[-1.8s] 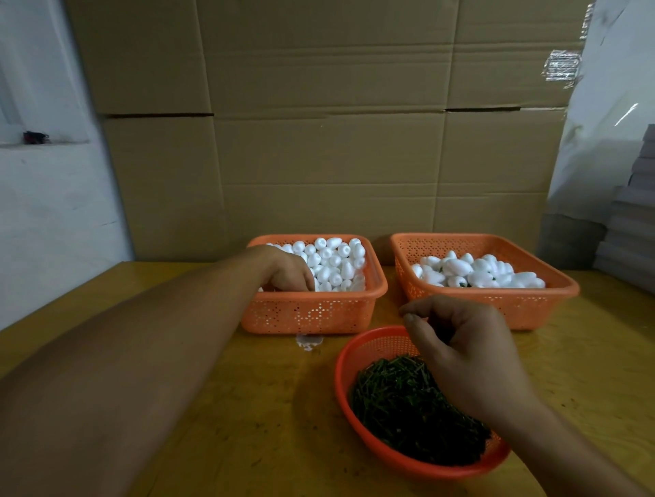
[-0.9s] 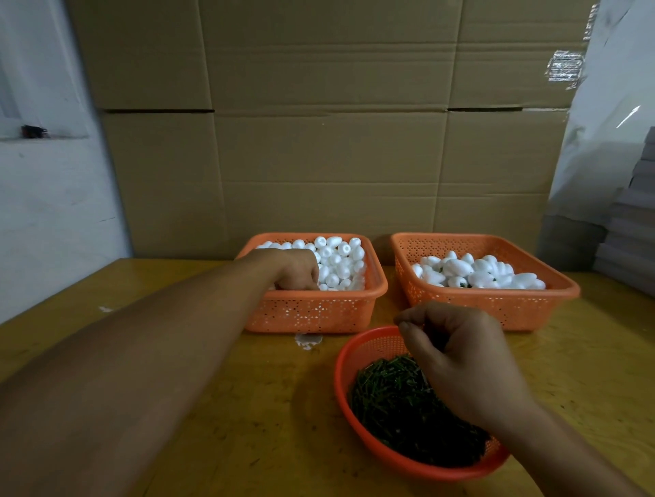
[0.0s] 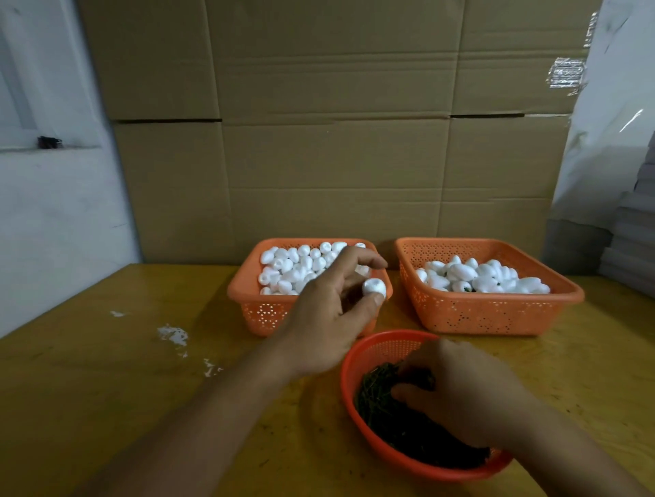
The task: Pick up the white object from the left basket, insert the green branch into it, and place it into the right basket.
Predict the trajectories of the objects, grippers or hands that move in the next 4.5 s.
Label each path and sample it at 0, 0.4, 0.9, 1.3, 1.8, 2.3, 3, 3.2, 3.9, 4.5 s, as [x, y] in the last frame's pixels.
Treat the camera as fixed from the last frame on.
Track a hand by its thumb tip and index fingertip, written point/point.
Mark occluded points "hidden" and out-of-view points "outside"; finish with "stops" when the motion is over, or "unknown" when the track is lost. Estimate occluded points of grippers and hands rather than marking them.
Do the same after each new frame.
white foam egg: [375, 289] [402, 339] [398, 327] [382, 317] [366, 311] [374, 314] [379, 317] [381, 317] [384, 307] [384, 306]
green plastic stem: hidden hidden hidden hidden [402, 353] [387, 326] [388, 328] [388, 328] [387, 324] hidden
left hand: [381, 297]/[389, 274] [408, 362]/[433, 333] [412, 333]/[416, 317] [378, 307]/[396, 307] [366, 295]/[379, 303] [373, 297]/[384, 301] [379, 301]/[386, 310] [381, 301]/[388, 311] [390, 304]/[399, 315] [386, 302]/[398, 321]
right hand: [390, 386]/[397, 374] [392, 407]/[392, 386] [395, 393]/[396, 390] [398, 373]/[404, 374] [395, 369]/[402, 341] [397, 341]/[389, 335] [393, 336]/[386, 329] [399, 337]/[391, 333] [390, 331]/[386, 334] [390, 328]/[387, 336]

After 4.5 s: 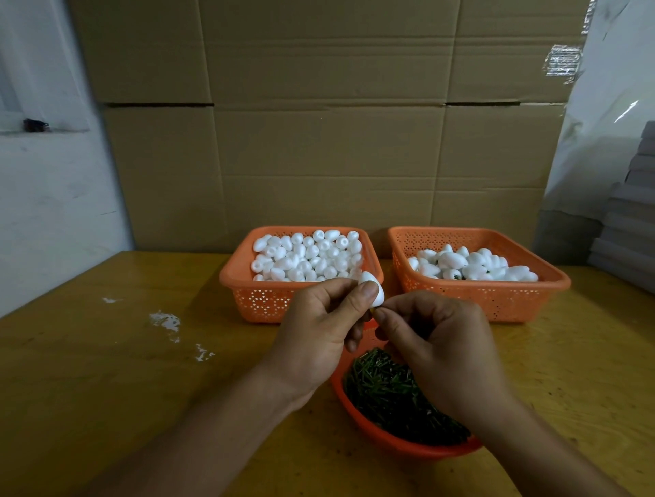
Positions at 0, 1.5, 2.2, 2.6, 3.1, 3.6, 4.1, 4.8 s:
white foam egg: [372, 290] [420, 252] [472, 239] [469, 244] [464, 252] stops
green plastic stem: hidden [422, 271] hidden hidden [480, 266] stops
left hand: [374, 286]/[386, 306] [381, 302]/[393, 314] [395, 316]/[401, 332] [395, 314]/[396, 336] [322, 257]/[326, 266] [315, 283]/[311, 275] [317, 292]/[316, 278] [323, 279]/[335, 267]
right hand: [377, 312]/[374, 319] [423, 275]/[420, 283] [477, 247]/[479, 264] [483, 255]/[491, 268] [414, 283]/[405, 274] [387, 316]/[380, 305] [386, 319]/[379, 306] [383, 328]/[379, 316]

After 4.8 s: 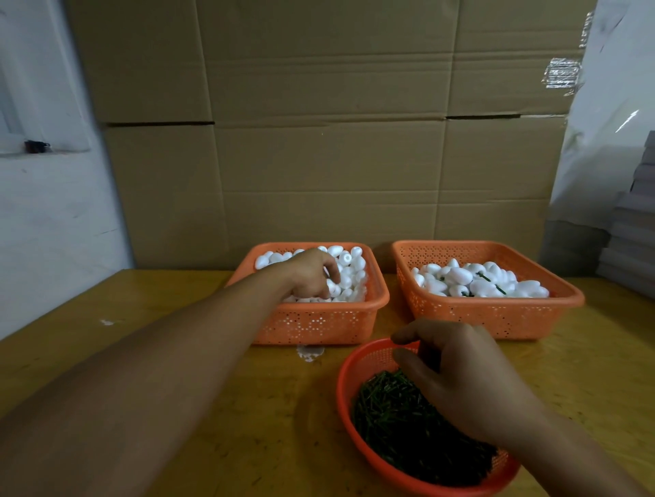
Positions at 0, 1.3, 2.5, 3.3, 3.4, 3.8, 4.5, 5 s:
white foam egg: [331, 287] [387, 326] [350, 314] [357, 327] [358, 327] [367, 333] [376, 324] [371, 321]
left hand: [327, 297]/[339, 284] [400, 329]/[399, 321] [354, 294]/[371, 311] [362, 293]/[374, 326] [364, 293]/[375, 326] [370, 299]/[377, 328] [376, 309]/[383, 322] [386, 314]/[383, 330]
right hand: [392, 352]/[387, 339] [390, 411]/[398, 402] [387, 384]/[389, 388] [385, 340]/[390, 371] [384, 341]/[389, 373] [383, 344]/[388, 369] [382, 339]/[380, 341] [377, 343]/[381, 356]

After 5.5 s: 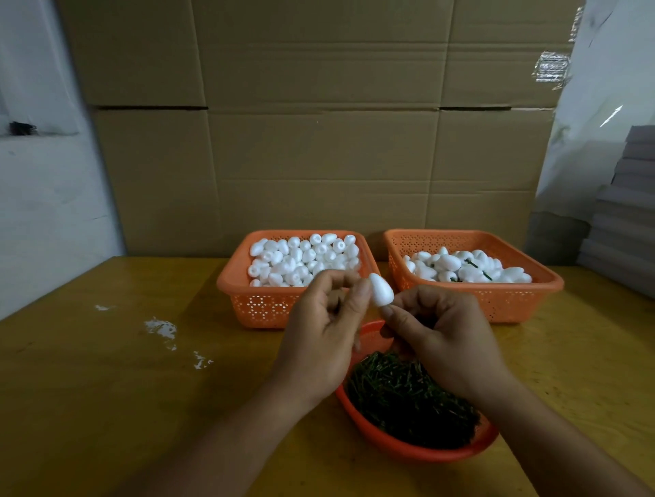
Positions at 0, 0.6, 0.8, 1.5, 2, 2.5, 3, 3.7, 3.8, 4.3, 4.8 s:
white foam egg: [381, 290] [487, 248] [488, 257] [490, 262] [492, 268] stops
white foam egg: hidden hidden hidden hidden hidden hidden hidden hidden [337, 245] [361, 287] [390, 337]
left hand: [369, 284]/[373, 288] [362, 285]/[356, 332] [376, 306]/[351, 349] [334, 293]/[344, 290] [311, 262]/[310, 262] [318, 298]/[313, 281] [314, 295]/[304, 287] [329, 254]/[336, 253] [334, 245]/[339, 244] [359, 293]/[370, 262] [395, 355]/[407, 323]
right hand: [385, 310]/[387, 317] [489, 253]/[492, 273] [488, 261]/[505, 277] [446, 263]/[457, 293] [405, 306]/[434, 345] [400, 313]/[427, 351] [394, 321]/[422, 356] [398, 319]/[424, 350] [397, 321]/[423, 350] [391, 329]/[409, 354] [383, 406]/[387, 376]

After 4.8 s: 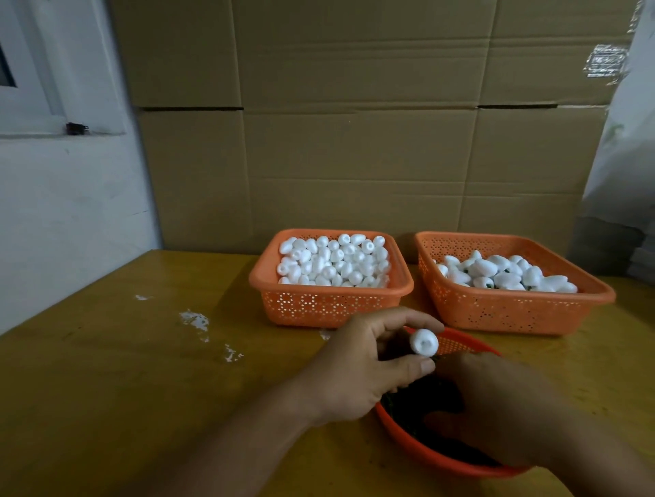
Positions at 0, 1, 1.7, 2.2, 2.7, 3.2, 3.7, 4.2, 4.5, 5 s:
white foam egg: [424, 342] [400, 312] [393, 313] [401, 321] [402, 320] [406, 317] [404, 312] [404, 311] [404, 309] [456, 270]
green plastic stem: hidden hidden [434, 322] [417, 325] [413, 326] hidden hidden hidden hidden hidden
left hand: [429, 361]/[443, 329] [395, 307]/[412, 316] [397, 303]/[403, 318] [401, 304]/[407, 327] [402, 302]/[409, 326] [418, 318]/[416, 327] [413, 308]/[412, 327] [418, 309]/[412, 333] [414, 311]/[415, 328] [425, 335]/[422, 331]
right hand: [414, 413]/[418, 383] [421, 363]/[432, 365] [441, 338]/[441, 332] [432, 338]/[421, 329] [412, 336]/[417, 341] [412, 338]/[414, 341] [415, 337]/[413, 344] [416, 334]/[413, 345] [418, 332]/[412, 341] [459, 286]/[459, 295]

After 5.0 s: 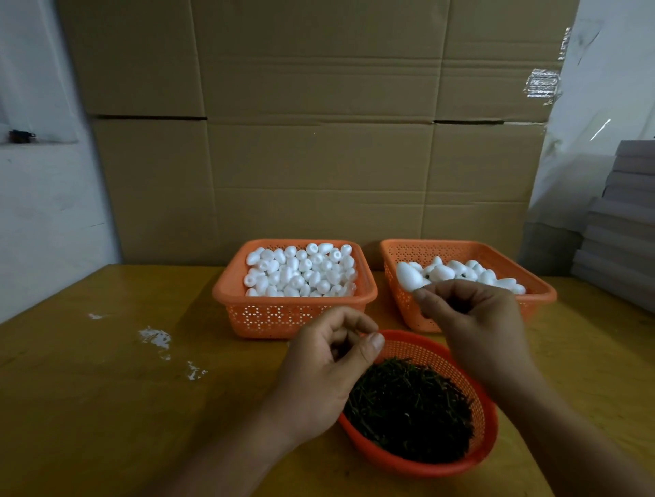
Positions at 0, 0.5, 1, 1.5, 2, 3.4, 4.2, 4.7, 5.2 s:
white foam egg: [410, 278] [484, 268] [476, 270] stops
white foam egg: hidden hidden hidden hidden hidden hidden [358, 302] [368, 324] [359, 320]
left hand: [382, 342]/[379, 338] [377, 332]/[349, 383] [379, 342]/[357, 374] [331, 308]/[313, 330] [290, 275]/[286, 275] [300, 279]/[293, 266] [361, 311]/[372, 278] [370, 343]/[386, 309] [359, 308]/[377, 314]
right hand: [415, 293]/[415, 301] [490, 271]/[491, 286] [484, 278]/[491, 289] [458, 279]/[462, 276] [418, 309]/[415, 301] [394, 335]/[389, 317] [389, 342]/[385, 322] [374, 412]/[386, 388] [382, 389]/[380, 390]

